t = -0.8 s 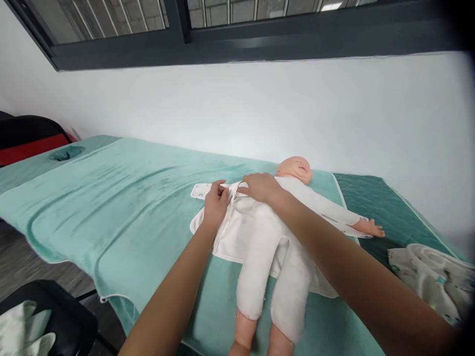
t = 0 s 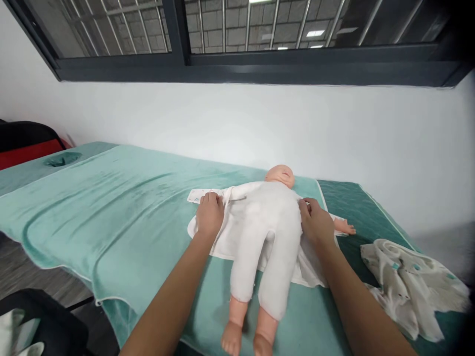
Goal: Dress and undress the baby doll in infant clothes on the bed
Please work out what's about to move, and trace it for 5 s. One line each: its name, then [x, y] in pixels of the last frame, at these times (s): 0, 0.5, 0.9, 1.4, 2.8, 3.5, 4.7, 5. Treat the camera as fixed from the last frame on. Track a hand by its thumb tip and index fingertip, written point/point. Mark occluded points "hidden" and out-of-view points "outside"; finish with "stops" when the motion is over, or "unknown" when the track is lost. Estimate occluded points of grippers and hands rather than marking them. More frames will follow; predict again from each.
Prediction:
white printed baby shirt: [232, 222] [234, 217] [231, 203] [242, 203] [240, 198] [246, 214] stops
left hand: [220, 198]/[220, 200] [243, 187]/[244, 190] [253, 190]/[255, 190] [258, 228]/[257, 215] [272, 199]/[271, 193] [223, 219]/[226, 208] [197, 204]/[205, 191] [200, 201]/[203, 189]
right hand: [302, 201]/[301, 200] [300, 201]/[294, 200] [286, 208]/[281, 200] stops

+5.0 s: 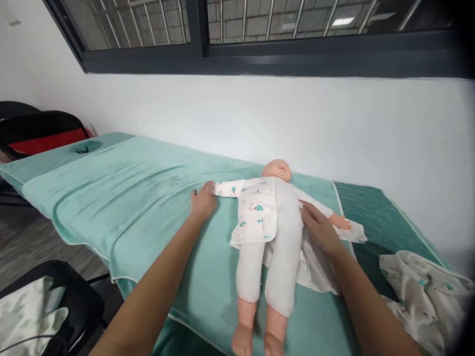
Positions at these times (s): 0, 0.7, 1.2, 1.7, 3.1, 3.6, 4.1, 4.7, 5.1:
baby doll: [281, 220] [281, 220] [281, 220] [281, 220] [269, 224] [263, 198] [271, 215] [264, 219] [264, 219]
white printed baby shirt: [256, 210] [256, 210] [256, 210] [256, 210] hidden [326, 226] [312, 223] [296, 207] [284, 209]
left hand: [211, 194]/[214, 182] [213, 194]/[217, 181] [273, 194]/[269, 179] [308, 190]/[309, 181] [312, 203]/[317, 198] [305, 207]/[303, 206] [301, 198]/[297, 197] [294, 183]/[300, 178] [275, 169]/[278, 168]

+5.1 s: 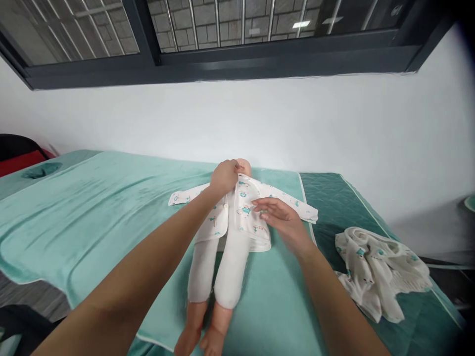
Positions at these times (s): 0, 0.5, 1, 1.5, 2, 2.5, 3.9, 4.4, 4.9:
baby doll: [232, 222] [232, 222] [232, 222] [232, 222] [232, 222] [232, 222] [232, 222] [229, 219] [229, 209]
white printed baby shirt: [243, 210] [226, 206] [224, 208] [229, 213] [227, 213] [224, 212] [228, 213] [234, 208] [239, 199]
left hand: [236, 171]/[240, 170] [198, 224]/[201, 220] [200, 251]/[202, 232] [199, 251]/[205, 237] [189, 249]/[191, 249] [189, 247]/[192, 247] [190, 221]/[194, 217] [212, 200]/[218, 199] [208, 191]/[212, 190]
right hand: [263, 213]/[258, 203] [241, 238]/[236, 220] [237, 244]/[226, 243] [258, 257]/[267, 243] [263, 263]/[263, 244] [238, 184]/[245, 188] [277, 227]/[275, 225] [260, 203]/[257, 200] [279, 197]/[277, 194]

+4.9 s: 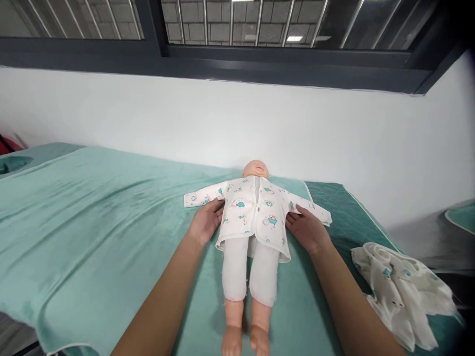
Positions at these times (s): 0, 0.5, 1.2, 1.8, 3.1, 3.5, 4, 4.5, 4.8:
white printed baby shirt: [254, 210] [254, 209] [255, 211] [253, 208] [215, 217] stops
white printed baby pants: [401, 289] [401, 289] [401, 289] [401, 289] [386, 280] [382, 280] [391, 337] hidden hidden
left hand: [220, 200]/[224, 198] [195, 209]/[185, 201] [227, 251]/[231, 225] [234, 231]/[238, 220] [213, 235]/[209, 243] [217, 242]/[212, 249] [238, 266]/[236, 272] unknown
right hand: [294, 207]/[293, 204] [325, 220]/[338, 213] [285, 253]/[280, 244] [279, 250]/[277, 240] [399, 285]/[402, 279] [410, 317]/[395, 284] [418, 296]/[417, 313] unknown

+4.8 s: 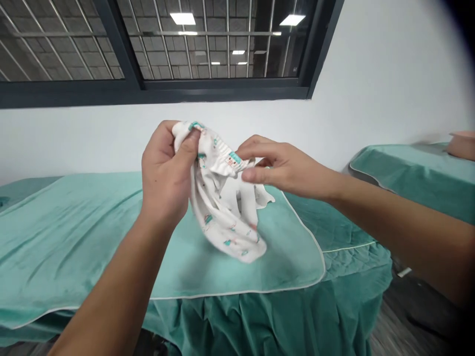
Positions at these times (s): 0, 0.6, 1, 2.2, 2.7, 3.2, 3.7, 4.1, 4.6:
white printed baby pants: [219, 193] [233, 221] [233, 228] [245, 239] [252, 244] [256, 241] [245, 220] [242, 210] [235, 210]
left hand: [199, 135]/[196, 142] [224, 198]/[215, 203] [242, 208]/[243, 207] [247, 213]/[246, 212] [254, 229]/[253, 230] [261, 228]/[260, 227] [249, 203]/[250, 198] [241, 190]/[242, 187] [233, 192]/[234, 192]
right hand: [241, 175]/[236, 172] [262, 155]/[252, 175] [242, 196]/[240, 205] [258, 228]/[249, 226] [263, 230]/[262, 234] [269, 224]/[266, 223] [264, 201]/[262, 200] [257, 192]/[258, 193] [234, 197]/[235, 197]

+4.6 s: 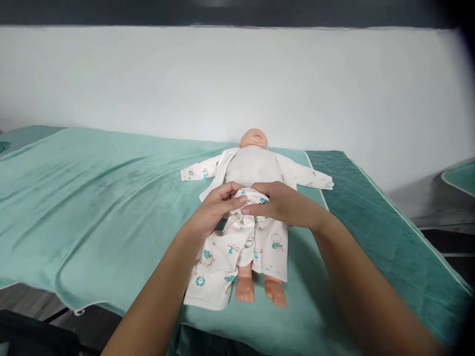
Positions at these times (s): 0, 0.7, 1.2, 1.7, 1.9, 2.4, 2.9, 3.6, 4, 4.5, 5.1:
white printed baby pants: [242, 240] [244, 239] [246, 238] [244, 237] [246, 235] [247, 237] [257, 236] [266, 266] [278, 282] [262, 288] [270, 283]
left hand: [247, 198]/[248, 196] [243, 201]/[239, 201] [254, 220]/[251, 209] [239, 200]/[239, 201] [251, 219]/[249, 204] [242, 206]/[237, 203] [252, 221]/[250, 206] [256, 252]/[248, 260] [270, 294]/[260, 295] [238, 305]/[238, 307] [250, 317]/[255, 286]
right hand: [247, 210]/[248, 207] [253, 221]/[250, 213] [261, 197]/[258, 195] [251, 220]/[246, 212] [256, 195]/[260, 198] [247, 227]/[241, 213] [251, 200]/[258, 203] [254, 232]/[254, 230] [262, 244]/[259, 246] [259, 250]/[262, 252] [257, 247]/[259, 243]

